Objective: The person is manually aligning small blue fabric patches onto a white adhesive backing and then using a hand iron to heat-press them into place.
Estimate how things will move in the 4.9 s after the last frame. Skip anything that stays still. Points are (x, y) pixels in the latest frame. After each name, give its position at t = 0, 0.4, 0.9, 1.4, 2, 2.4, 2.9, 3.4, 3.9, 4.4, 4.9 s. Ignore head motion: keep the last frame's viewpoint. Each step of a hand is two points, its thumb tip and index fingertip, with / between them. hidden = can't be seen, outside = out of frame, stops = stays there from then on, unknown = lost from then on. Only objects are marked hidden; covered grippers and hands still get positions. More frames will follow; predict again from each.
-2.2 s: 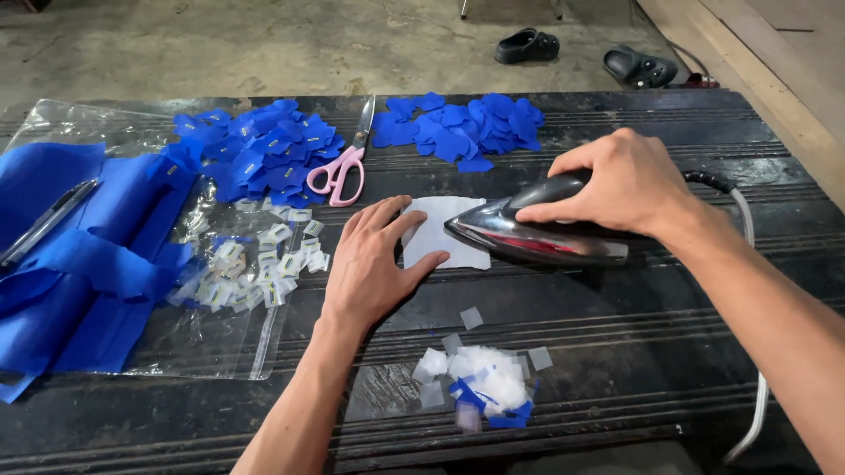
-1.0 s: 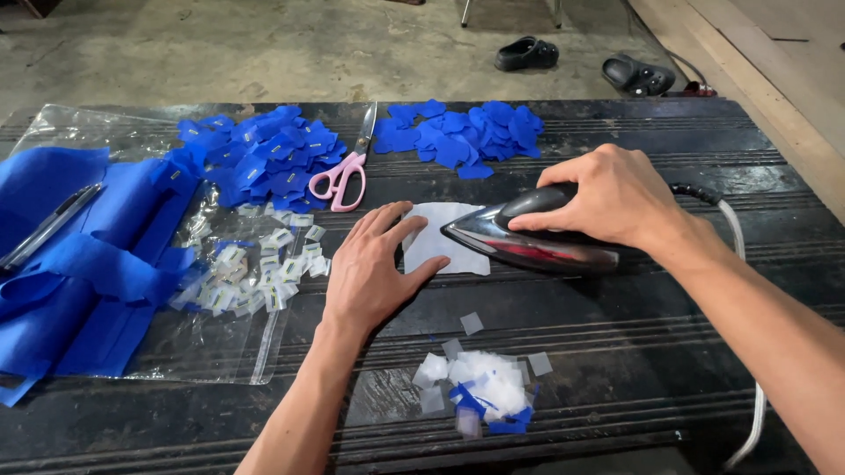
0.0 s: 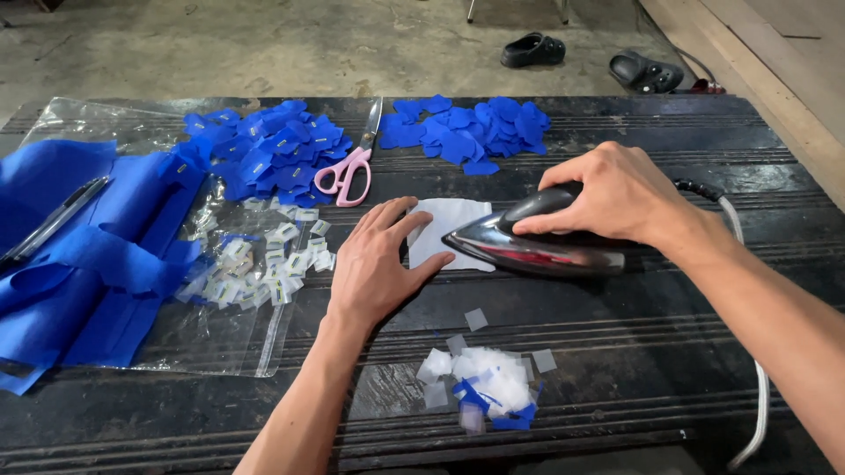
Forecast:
black and chrome iron: (540, 236) (543, 236) (587, 134) (603, 119) (604, 119) (599, 127) stops
white square pressing cloth: (449, 234) (450, 233) (452, 234) (452, 235) (453, 232) (453, 235) (448, 225) (443, 219) (414, 204) (398, 198) (394, 197)
left hand: (445, 259)/(430, 220) (445, 261)/(430, 220) (453, 256)/(429, 221) (446, 261)/(430, 221) (449, 252)/(433, 212) (457, 281)/(450, 237) (443, 247)/(441, 246) (440, 243)/(435, 243) (405, 232)/(417, 216) (387, 232)/(394, 206) (446, 256)/(441, 227)
right hand: (523, 228)/(545, 208) (526, 228)/(549, 211) (599, 92)/(630, 124) (636, 107)/(637, 137) (630, 113)/(635, 145) (539, 184)/(552, 172) (497, 225)/(494, 216) (487, 230)/(470, 228) (481, 244)/(464, 241) (480, 244)/(464, 241) (454, 244)/(453, 229)

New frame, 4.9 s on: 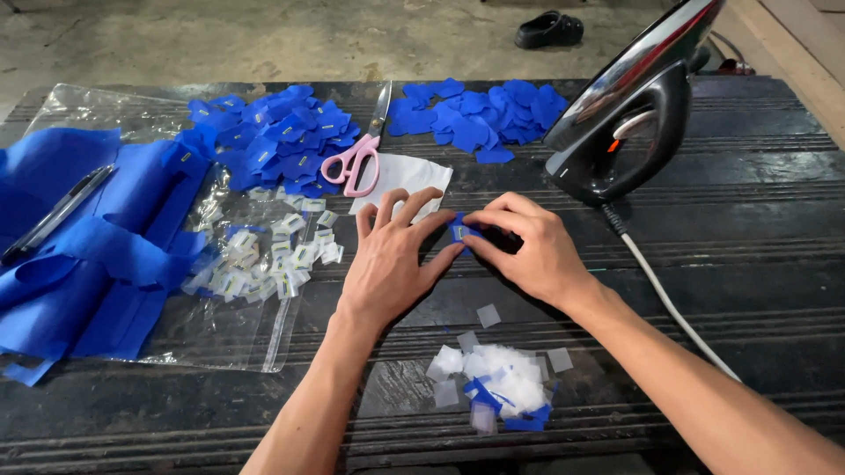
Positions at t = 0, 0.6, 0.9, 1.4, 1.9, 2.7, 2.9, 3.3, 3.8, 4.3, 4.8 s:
clear square backing film: (462, 232) (462, 232) (461, 233) (461, 232) (462, 234) (492, 324) stops
left hand: (457, 249)/(452, 218) (456, 249)/(455, 219) (456, 249)/(457, 218) (457, 248)/(457, 220) (459, 250)/(456, 219) (456, 249)/(456, 221) (456, 249)/(456, 220) (456, 251)/(456, 220) (453, 248)/(453, 221) (447, 245)/(447, 192) (444, 236)/(446, 227)
right hand: (466, 237)/(465, 221) (468, 237)/(466, 221) (472, 230)/(467, 221) (469, 234)/(466, 222) (472, 229)/(468, 224) (481, 258)/(470, 248) (479, 250)/(462, 242) (483, 247)/(466, 241) (475, 234)/(473, 217) (472, 229)/(475, 222) (459, 242)/(468, 211)

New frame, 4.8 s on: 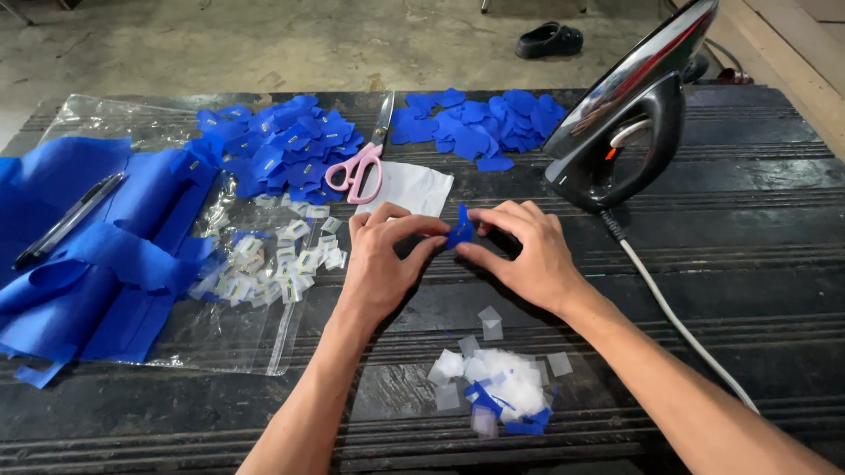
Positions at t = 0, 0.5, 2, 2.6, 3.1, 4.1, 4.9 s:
small blue fabric patch: (495, 164) (495, 164) (495, 164) (495, 164) (495, 164) (473, 220) (462, 229)
left hand: (445, 242)/(447, 234) (453, 247)/(453, 234) (441, 235)/(438, 222) (312, 134)/(312, 137) (440, 208)/(442, 188) (438, 221)/(444, 216) (439, 224)/(447, 213)
right hand: (460, 248)/(468, 218) (462, 247)/(475, 241) (478, 217)/(472, 236) (481, 212)/(475, 233) (475, 212)/(472, 225) (493, 223)/(491, 208) (475, 238)/(475, 227)

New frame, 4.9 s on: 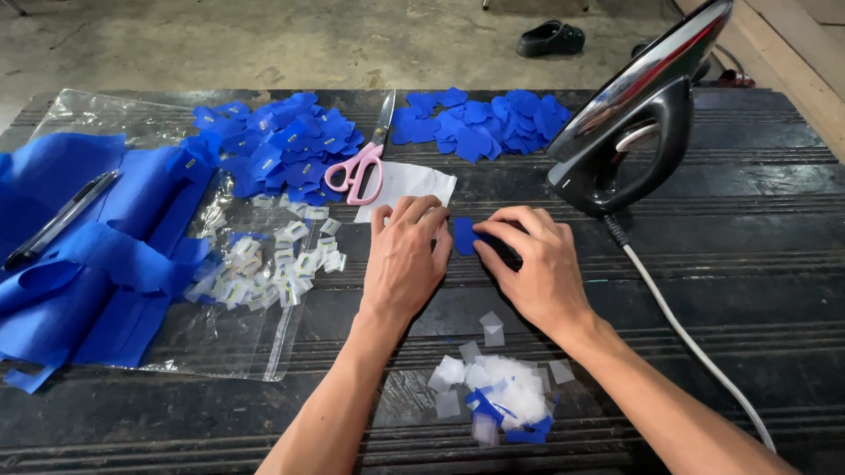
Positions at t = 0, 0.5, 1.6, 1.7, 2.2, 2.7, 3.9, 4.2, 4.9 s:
small clear transfer label: hidden hidden (485, 221) (487, 224) (484, 236) (483, 234) (476, 235) (487, 227) (468, 232)
left hand: (441, 227)/(448, 216) (373, 224)/(377, 209) (483, 228)/(484, 212) (484, 234)/(487, 216) (478, 251)/(477, 212) (471, 235)/(462, 212) (468, 229)/(458, 206) (459, 236)/(457, 218) (463, 253)/(459, 228)
right hand: (478, 242)/(477, 231) (482, 238)/(481, 221) (490, 228)/(487, 214) (493, 227)/(487, 215) (485, 233)/(487, 228) (489, 232)/(490, 237) (480, 241)/(475, 233) (492, 236)/(489, 223) (474, 241)/(472, 226)

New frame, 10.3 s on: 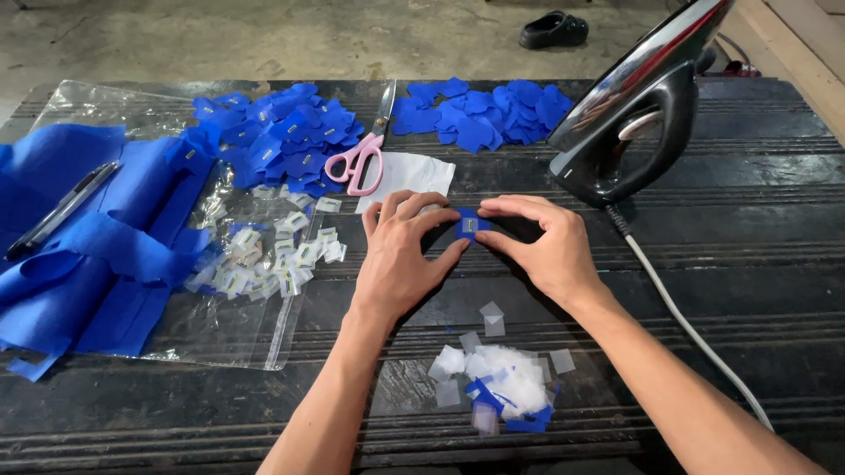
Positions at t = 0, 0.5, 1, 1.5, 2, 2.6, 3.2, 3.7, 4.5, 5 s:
white square pressing cloth: (408, 183) (407, 185) (408, 187) (411, 183) (419, 186) (454, 206) (476, 215) (478, 237) (477, 245) (475, 243)
left hand: (465, 245)/(458, 221) (432, 231)/(424, 196) (413, 224)/(410, 194) (410, 211)/(414, 208) (424, 211)/(428, 207) (451, 226)/(456, 223) (420, 203)/(425, 184) (443, 227)/(436, 219) (443, 226)/(438, 220) (455, 241)/(442, 220)
right hand: (475, 234)/(479, 205) (471, 235)/(476, 204) (474, 236)/(480, 200) (475, 238)/(481, 204) (474, 230)/(482, 196) (508, 196)/(482, 178) (517, 197)/(496, 197) (514, 208)/(496, 217) (499, 239)/(505, 220) (497, 238)/(500, 220)

